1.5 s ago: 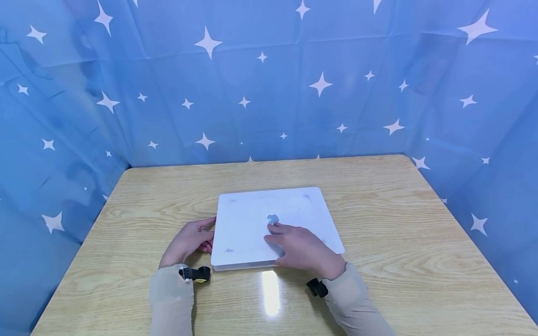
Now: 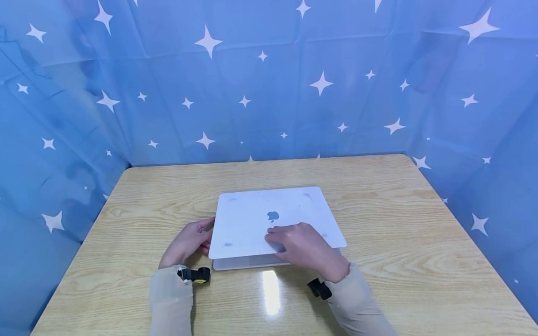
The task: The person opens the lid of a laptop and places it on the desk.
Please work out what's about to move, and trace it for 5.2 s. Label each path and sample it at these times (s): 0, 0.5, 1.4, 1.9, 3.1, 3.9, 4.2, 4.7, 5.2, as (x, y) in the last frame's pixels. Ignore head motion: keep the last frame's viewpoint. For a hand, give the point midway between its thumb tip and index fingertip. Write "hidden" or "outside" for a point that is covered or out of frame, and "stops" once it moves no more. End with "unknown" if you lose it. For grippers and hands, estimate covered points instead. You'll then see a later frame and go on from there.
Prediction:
right hand: (282, 247) (278, 242) (280, 245) (276, 245) (276, 239) (276, 235) (276, 233) (275, 229) (276, 224)

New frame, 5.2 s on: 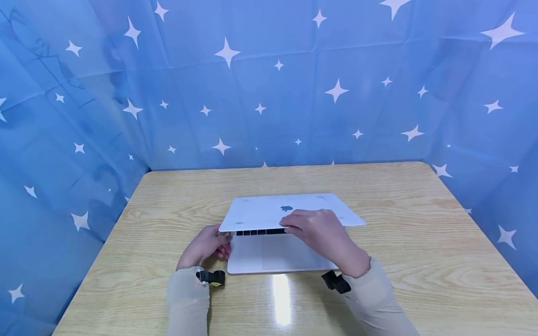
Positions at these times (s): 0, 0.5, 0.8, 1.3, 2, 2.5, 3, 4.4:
silver laptop: (288, 228) (289, 227) (288, 227) (288, 226) (288, 224) (288, 223) (288, 222) (289, 214)
right hand: (291, 229) (291, 216) (290, 212) (292, 206) (291, 196) (292, 193) (290, 188) (289, 174)

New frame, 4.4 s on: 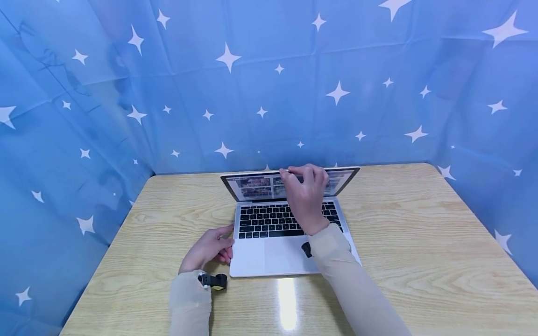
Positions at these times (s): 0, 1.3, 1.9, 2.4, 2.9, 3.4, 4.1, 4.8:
silver laptop: (290, 217) (289, 211) (288, 209) (288, 207) stops
right hand: (290, 176) (289, 164) (287, 164) (286, 160) (281, 160) (278, 158) (277, 152) (279, 147)

